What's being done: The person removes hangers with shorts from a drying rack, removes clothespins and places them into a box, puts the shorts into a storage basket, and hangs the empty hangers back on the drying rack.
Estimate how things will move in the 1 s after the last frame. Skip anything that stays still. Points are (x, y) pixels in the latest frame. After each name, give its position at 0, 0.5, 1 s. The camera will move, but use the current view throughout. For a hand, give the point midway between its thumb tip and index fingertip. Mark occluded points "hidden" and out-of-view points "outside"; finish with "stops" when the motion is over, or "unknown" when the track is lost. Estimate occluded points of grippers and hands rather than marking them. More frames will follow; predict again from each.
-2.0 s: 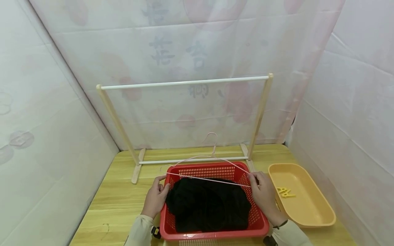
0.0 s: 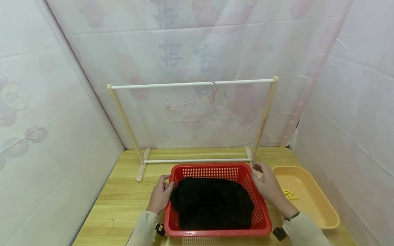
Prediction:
right hand: (259, 169) (256, 184) (257, 188)

